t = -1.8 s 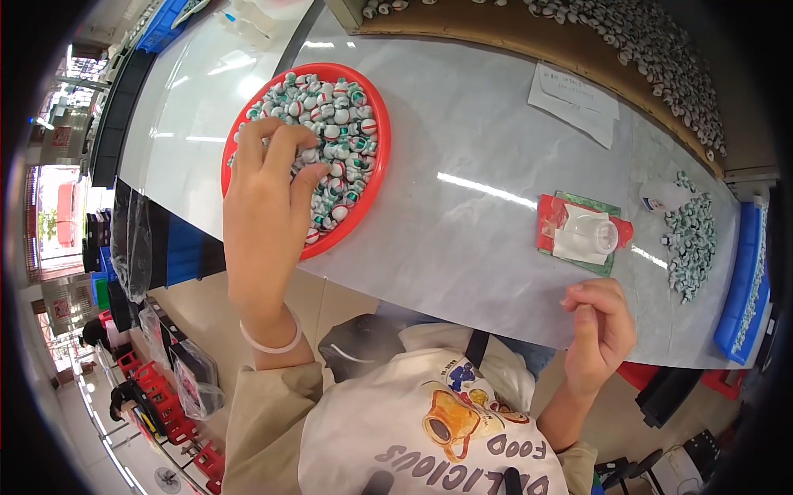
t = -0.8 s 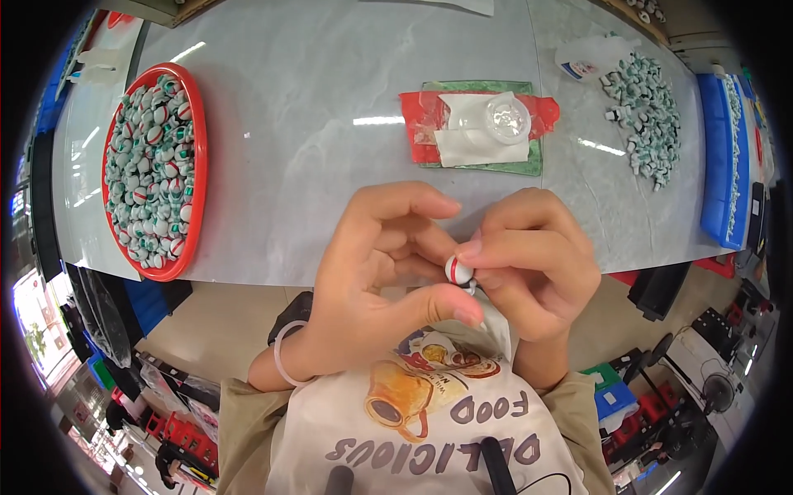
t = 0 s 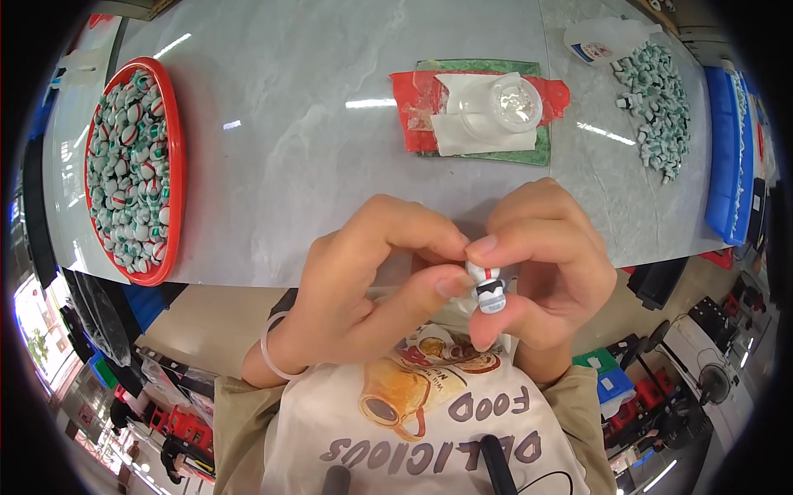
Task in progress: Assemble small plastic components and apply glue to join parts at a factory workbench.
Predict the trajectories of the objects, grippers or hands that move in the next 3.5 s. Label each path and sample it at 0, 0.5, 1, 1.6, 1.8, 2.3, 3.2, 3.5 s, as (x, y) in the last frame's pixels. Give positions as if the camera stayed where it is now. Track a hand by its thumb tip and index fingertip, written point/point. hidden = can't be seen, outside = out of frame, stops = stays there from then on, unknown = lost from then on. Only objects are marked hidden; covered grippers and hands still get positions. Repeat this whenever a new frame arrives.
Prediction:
small white figurine with red stripe: (487, 286) (487, 279) (486, 279) (468, 282) (466, 287) (471, 298) hidden hidden
left hand: (458, 282)/(449, 241) (455, 272)/(452, 238) (456, 276)/(464, 233) (450, 294)/(455, 248) (455, 304)/(458, 255) (459, 305)/(465, 280) (482, 266)/(447, 274) (520, 312)/(474, 322)
right hand: (462, 357)/(483, 248) (457, 328)/(484, 243) (459, 320)/(477, 251) (465, 307)/(476, 266) (467, 307)/(475, 276) (475, 316)/(482, 281) (509, 287)/(507, 272) (555, 329)/(507, 304)

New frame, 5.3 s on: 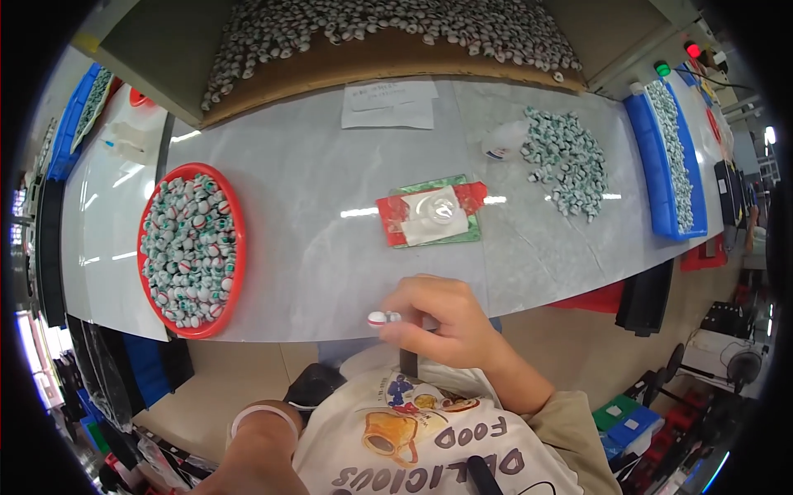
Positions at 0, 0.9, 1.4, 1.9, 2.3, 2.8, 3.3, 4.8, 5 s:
small white figurine with red stripe: (383, 319) (394, 315) (400, 312) (362, 288) (354, 277) (354, 277) (398, 299) (407, 289) (412, 283)
glue bottle with blue needle tip: (129, 136) (129, 136) (129, 136) (96, 184) (403, 342) (501, 290) (510, 294) (521, 289) (521, 287)
right hand: (388, 333)/(387, 318) (398, 331)/(401, 315) (403, 324)/(409, 310) (381, 295)/(375, 273) (398, 369)/(391, 306) (500, 314)/(507, 264) (482, 319)/(514, 272) (503, 330)/(531, 262) (505, 313)/(533, 254)

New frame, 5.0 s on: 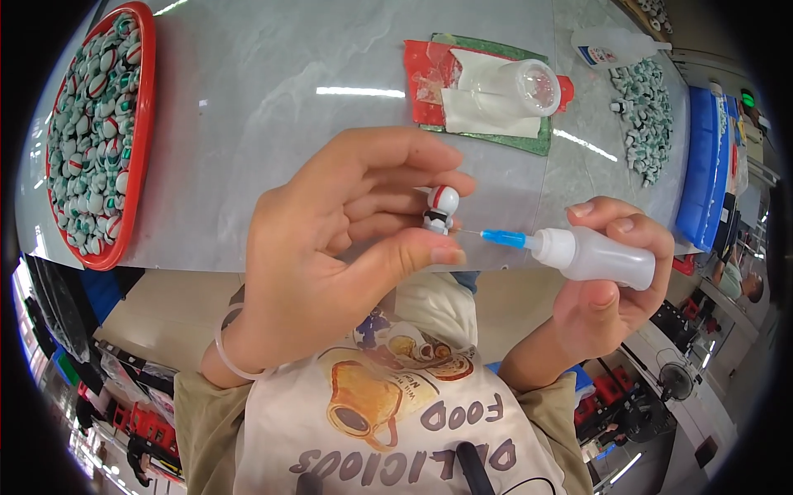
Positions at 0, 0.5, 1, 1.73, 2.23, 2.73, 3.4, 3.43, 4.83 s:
small white figurine with red stripe: (440, 208) (444, 213) (445, 218) (446, 220) (447, 219) (449, 221) (448, 221) (447, 221) (398, 190)
glue bottle with blue needle tip: (595, 256) (585, 254) (571, 300) (566, 308) (573, 300) (582, 290) (563, 311) (562, 311) (607, 201)
left hand: (458, 245)/(434, 143) (456, 253)/(444, 153) (449, 254)/(443, 168) (446, 249)/(453, 190) (450, 250)/(451, 191) (451, 249)/(450, 193) (445, 247)/(453, 199) (446, 246)/(452, 200) (129, 180)/(116, 144)
right hand: (603, 316)/(629, 220) (574, 289)/(615, 222) (523, 349)/(600, 275) (519, 347)/(594, 281) (524, 349)/(597, 275) (533, 325)/(613, 267) (517, 350)/(593, 286) (517, 351)/(594, 286) (573, 220)/(653, 176)

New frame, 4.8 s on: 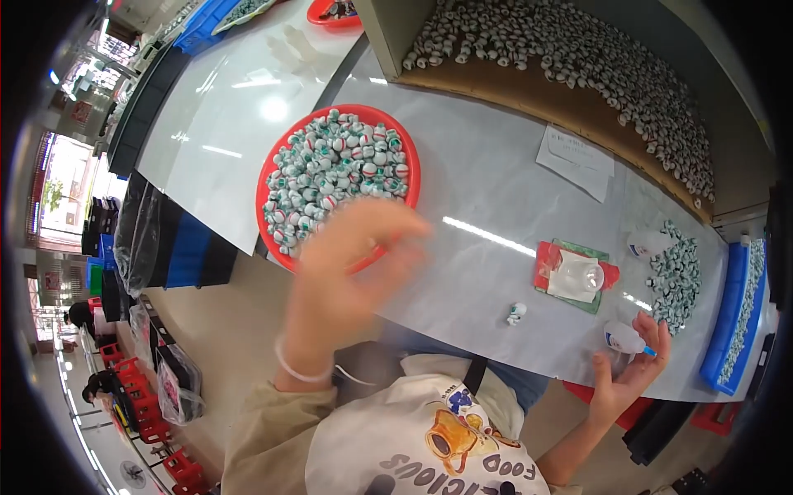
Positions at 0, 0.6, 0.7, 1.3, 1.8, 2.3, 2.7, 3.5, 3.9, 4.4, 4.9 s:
red lighter: hidden hidden hidden hidden hidden outside (528, 365) (652, 365) (653, 366) (651, 372) (649, 377)
left hand: (413, 250)/(417, 231) (235, 16)/(242, 14) outside (337, 6)/(339, 6) (328, 2)/(324, 3) outside (505, 385)/(514, 356) (506, 328)/(518, 324) (503, 332)/(520, 331) stops
right hand: (604, 353)/(665, 324) (615, 376)/(666, 340) (623, 379)/(670, 349) (630, 380)/(664, 363) (633, 379)/(660, 363) (645, 379)/(666, 371) (543, 439)/(570, 355) (670, 358)/(637, 377) (673, 353)/(640, 380) (672, 356)/(640, 385) (674, 359)/(633, 389)

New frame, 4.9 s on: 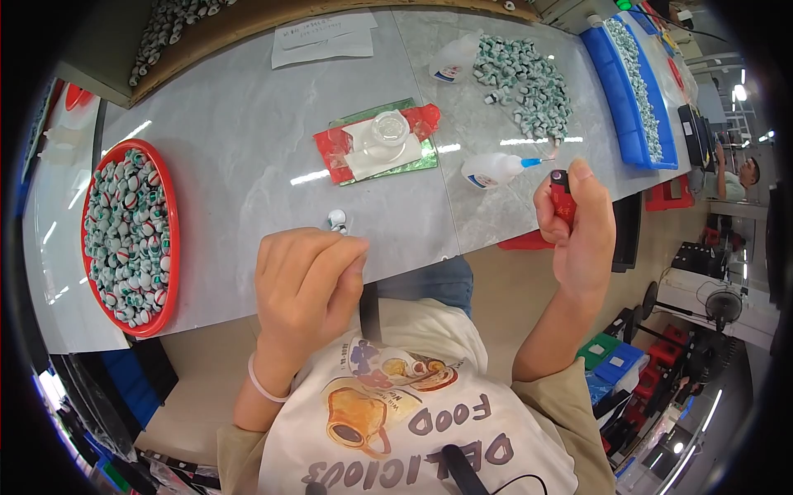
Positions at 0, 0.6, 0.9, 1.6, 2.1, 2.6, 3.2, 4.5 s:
small white figurine with red stripe: (337, 222) (337, 222) (337, 222) (337, 222) (337, 222) (337, 222) (337, 222) (396, 243)
glue bottle with blue needle tip: (492, 170) (492, 170) (492, 170) (492, 170) (492, 170) (492, 170) (516, 177) (507, 114)
red lighter: (563, 197) (434, 289) (383, 289) hidden hidden hidden hidden hidden
left hand: (350, 259)/(360, 245) (373, 283)/(364, 250) (385, 321)/(363, 264) unknown
right hand: (580, 160)/(553, 220) (417, 334)/(398, 301) (391, 317)/(350, 284) (395, 363)/(353, 347) (423, 335)/(387, 306) (532, 259)/(548, 217) (507, 185)/(505, 150) (509, 107)/(513, 94)

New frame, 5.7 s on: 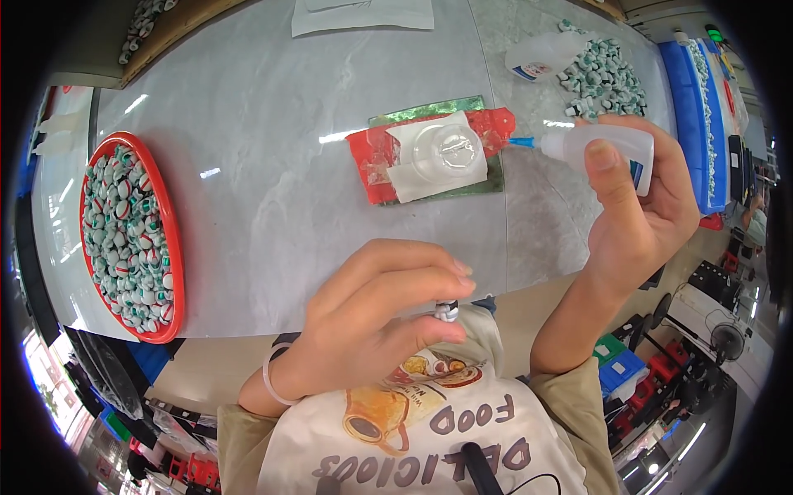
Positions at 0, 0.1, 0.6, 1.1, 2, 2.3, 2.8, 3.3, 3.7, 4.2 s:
small white figurine with red stripe: (446, 311) (446, 311) (449, 312) (450, 314) (392, 259) (373, 242) stops
glue bottle with blue needle tip: (600, 152) (599, 153) (598, 155) (598, 158) (591, 180) (583, 175) stops
left hand: (470, 344)/(456, 285) (470, 346)/(455, 286) (468, 346)/(457, 288) (470, 343)/(458, 291) (395, 282)/(397, 247) (73, 252)/(58, 232) (89, 51)/(87, 54) (86, 54)/(83, 60) (111, 47)/(110, 54) unknown
right hand: (600, 142)/(613, 120) (600, 142)/(613, 120) (596, 141)/(612, 121) (591, 145)/(605, 126) (583, 199)/(615, 158) (625, 233)/(657, 203) (628, 232)/(640, 223) (621, 229)/(625, 221) (615, 229)/(619, 222) (611, 225)/(616, 220)

